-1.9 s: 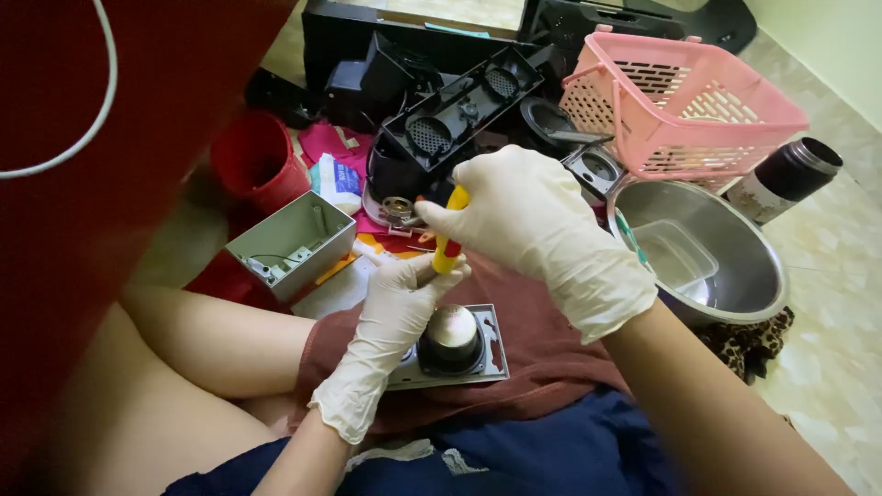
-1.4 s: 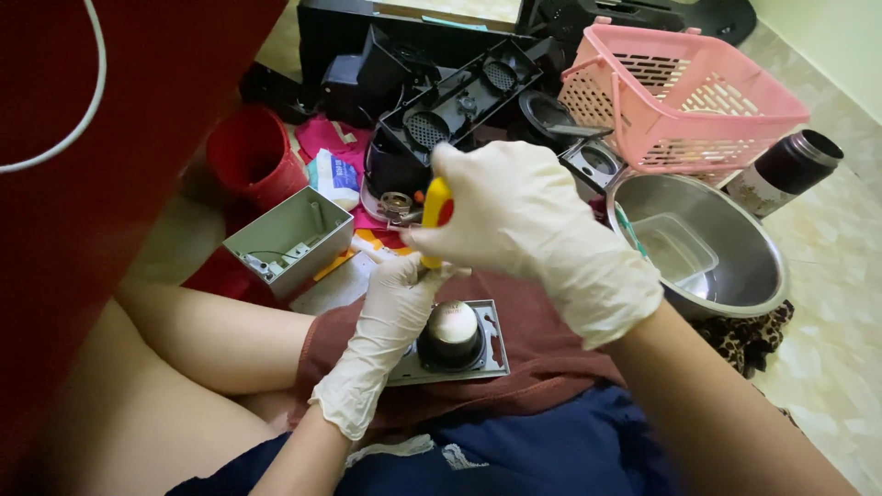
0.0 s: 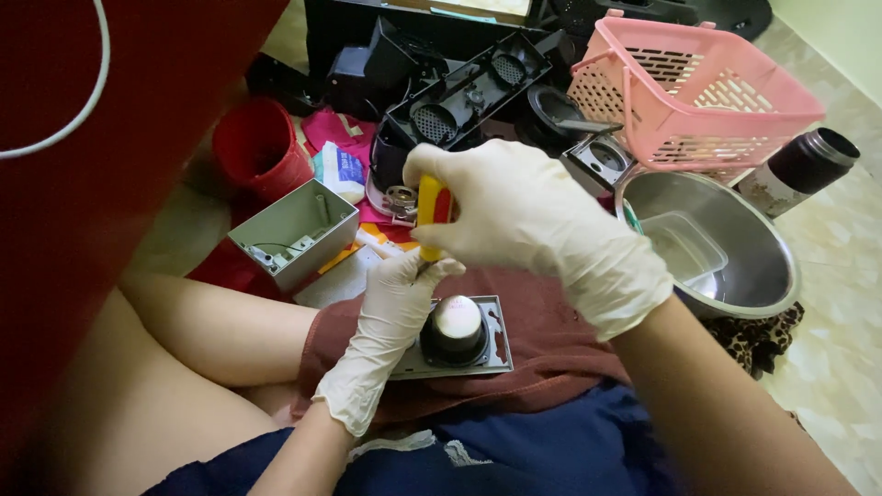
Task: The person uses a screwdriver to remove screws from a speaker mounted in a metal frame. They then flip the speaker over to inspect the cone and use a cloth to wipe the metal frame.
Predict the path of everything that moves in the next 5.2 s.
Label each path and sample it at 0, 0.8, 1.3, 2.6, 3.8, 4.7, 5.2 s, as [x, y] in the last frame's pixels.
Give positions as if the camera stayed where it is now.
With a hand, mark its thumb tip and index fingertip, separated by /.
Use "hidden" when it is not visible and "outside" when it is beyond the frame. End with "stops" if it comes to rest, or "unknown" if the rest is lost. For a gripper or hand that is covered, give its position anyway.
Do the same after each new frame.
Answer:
yellow and red screwdriver: [431, 248] [438, 252] [433, 252] [448, 247] [449, 243] [439, 250] [417, 252]
left hand: [453, 268]/[456, 257] [461, 277]/[462, 265] [456, 274]/[454, 266] [463, 268]/[452, 286] [470, 264]/[428, 228] [453, 269]/[447, 265] [435, 272]/[436, 284]
right hand: [428, 238]/[420, 186] [429, 211]/[470, 204] [411, 223]/[439, 205] [432, 197]/[478, 193] [429, 199]/[474, 194] [430, 204]/[463, 201] [396, 219]/[416, 210]

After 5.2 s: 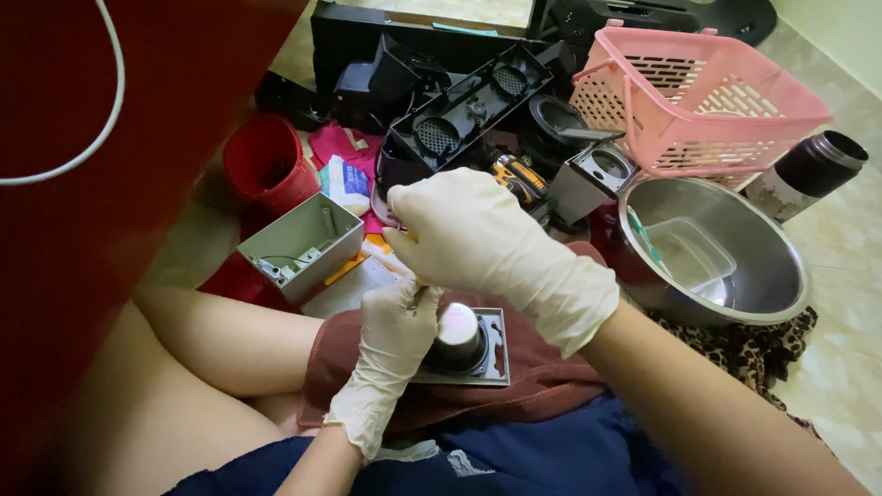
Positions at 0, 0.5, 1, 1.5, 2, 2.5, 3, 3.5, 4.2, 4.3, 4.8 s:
yellow and red screwdriver: [419, 265] [425, 272] [429, 284] [518, 216] [641, 252] [649, 252] [653, 249] [652, 252] [644, 254] stops
speaker in gray frame: [444, 347] [440, 353] [442, 355] [444, 358] [462, 338] [467, 341] [483, 323] [485, 289] [511, 302] stops
left hand: [438, 283]/[438, 295] [444, 280]/[441, 297] [438, 290]/[441, 298] [472, 309]/[434, 246] [550, 292]/[538, 292] [534, 318]/[511, 302] [489, 347]/[495, 299] [500, 317]/[506, 265] [564, 312]/[577, 258] [583, 320]/[597, 268] [607, 334]/[619, 291]
right hand: [396, 233]/[417, 223] [402, 230]/[425, 225] [404, 243]/[423, 240] [536, 176]/[545, 187] [695, 257]/[692, 260] [707, 259]/[701, 263] [710, 259]/[704, 264] [708, 262]/[702, 268] stops

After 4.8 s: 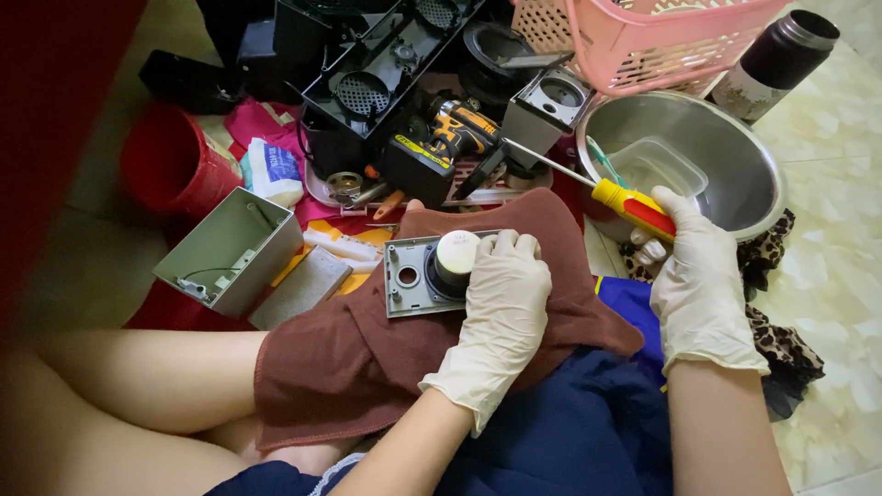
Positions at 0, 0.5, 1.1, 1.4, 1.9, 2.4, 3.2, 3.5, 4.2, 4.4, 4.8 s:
yellow and red screwdriver: [604, 192] [593, 196] [589, 202] [582, 204] [594, 205] [554, 206] [556, 215] stops
left hand: [560, 291]/[563, 243] [546, 280]/[544, 242] [550, 264]/[547, 237] [551, 256]/[548, 232] [540, 242]/[537, 227] [412, 298]/[409, 291] [437, 303]/[432, 281] [440, 302]/[438, 292] [441, 295]/[434, 287] [449, 293]/[435, 292] [448, 289]/[440, 285]
right hand: [666, 192]/[663, 195] [656, 194]/[652, 201] [650, 197]/[645, 208] [634, 192]/[641, 216] [645, 194]/[650, 214] [610, 210]/[609, 216] [609, 221]/[606, 227] [609, 221]/[602, 225] [607, 221]/[600, 230] [602, 219]/[602, 236] [602, 217]/[602, 234]

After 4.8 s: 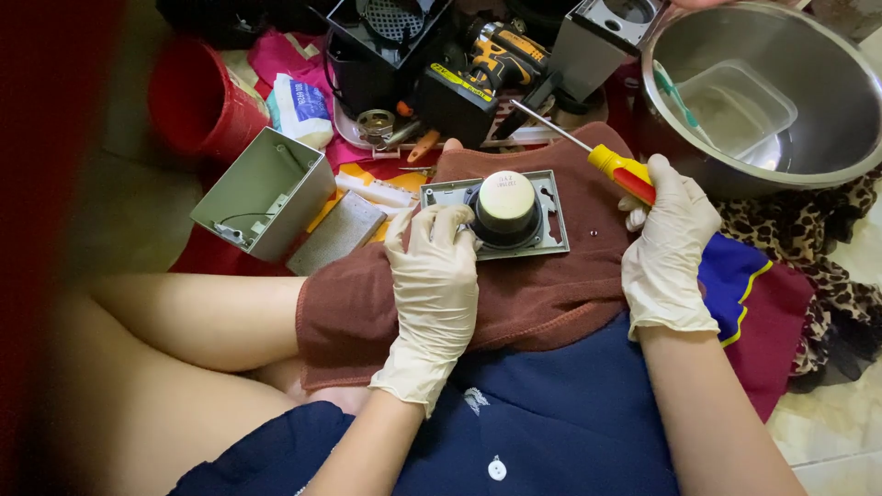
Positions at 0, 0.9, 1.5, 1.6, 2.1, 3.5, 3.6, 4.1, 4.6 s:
yellow and red screwdriver: [599, 157] [623, 133] [620, 170] [628, 157] [664, 150] [661, 154] stops
left hand: [484, 231]/[476, 226] [483, 250]/[473, 244] [481, 273]/[459, 250] [472, 262]/[458, 260] [475, 254]/[460, 255] [426, 225]/[417, 209] [430, 228]/[422, 197] [462, 212]/[437, 168] [472, 208]/[455, 168]
right hand: [661, 155]/[659, 175] [742, 88]/[710, 97] [718, 89]/[708, 106] [756, 84]/[736, 91] [786, 122]/[768, 135] [776, 129]/[751, 136] [773, 130]/[751, 137] [774, 135]/[750, 141] [775, 135]/[746, 144]

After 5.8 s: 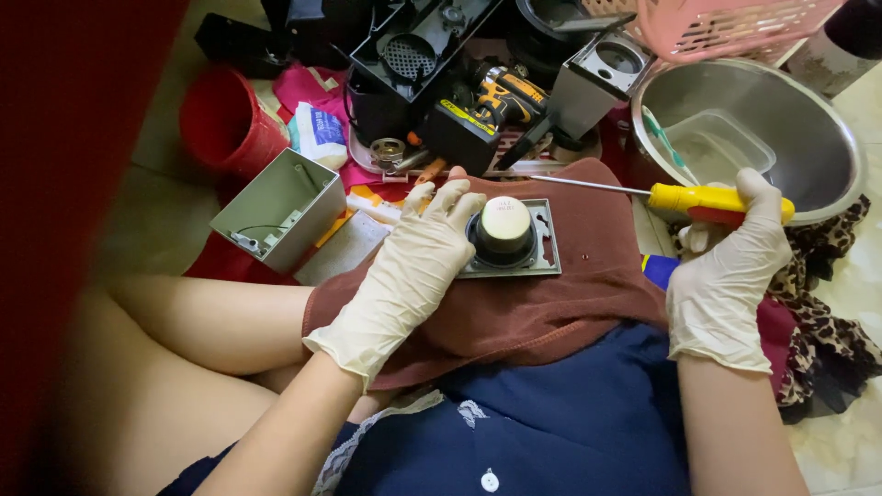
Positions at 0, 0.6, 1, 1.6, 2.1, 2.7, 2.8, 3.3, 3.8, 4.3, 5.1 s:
yellow and red screwdriver: [660, 196] [658, 201] [656, 202] [648, 206] [638, 208] [592, 165] [530, 190] [434, 293] [427, 287] stops
small dark screw: hidden hidden [457, 240] [480, 262] [460, 237] hidden hidden hidden [434, 261] [428, 281] [472, 263]
left hand: [454, 235]/[474, 207] [453, 263]/[459, 218] [458, 245]/[446, 240] [477, 275]/[473, 254] [448, 256]/[462, 236] [384, 238]/[376, 224] [355, 226]/[349, 219] [366, 230]/[352, 219] [435, 263]/[411, 242] [441, 289]/[430, 255] [399, 242]/[397, 244]
right hand: [760, 181]/[748, 187] [754, 186]/[745, 192] [753, 186]/[743, 192] [738, 191]/[731, 197] [725, 193]/[715, 200] [674, 157]/[662, 154] [594, 164]/[600, 177] [459, 313]/[463, 284] [446, 256]/[444, 247] [428, 296]/[426, 276] [473, 270]/[476, 264]

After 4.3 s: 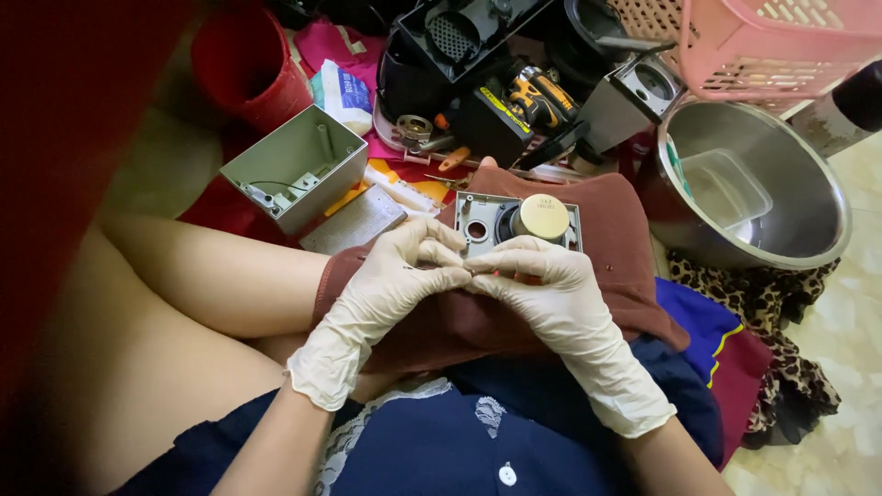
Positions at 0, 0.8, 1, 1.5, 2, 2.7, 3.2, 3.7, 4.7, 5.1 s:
speaker in gray frame: [517, 231] [517, 231] [508, 232] [507, 228] [508, 229] [507, 229] [508, 229] [503, 226] [490, 223] [490, 223]
small dark screw: [466, 267] [507, 256] [502, 254] [493, 246] [496, 250] [499, 248] hidden hidden [450, 193] [447, 218]
left hand: [476, 277]/[464, 242] [434, 224]/[428, 226] [461, 235]/[451, 241] [463, 242]/[453, 226] [465, 245]/[453, 230] [467, 243]/[455, 231] [468, 242]/[455, 230] [462, 242]/[450, 226] [440, 195]/[451, 204] [447, 216]/[447, 242]
right hand: [467, 283]/[471, 262] [506, 263]/[511, 258] [507, 262]/[508, 251] [502, 257]/[498, 247] [506, 258]/[502, 253] [501, 259]/[500, 252] [498, 259]/[497, 245] [493, 261]/[497, 253] [454, 204]/[459, 181] [455, 231]/[455, 207]

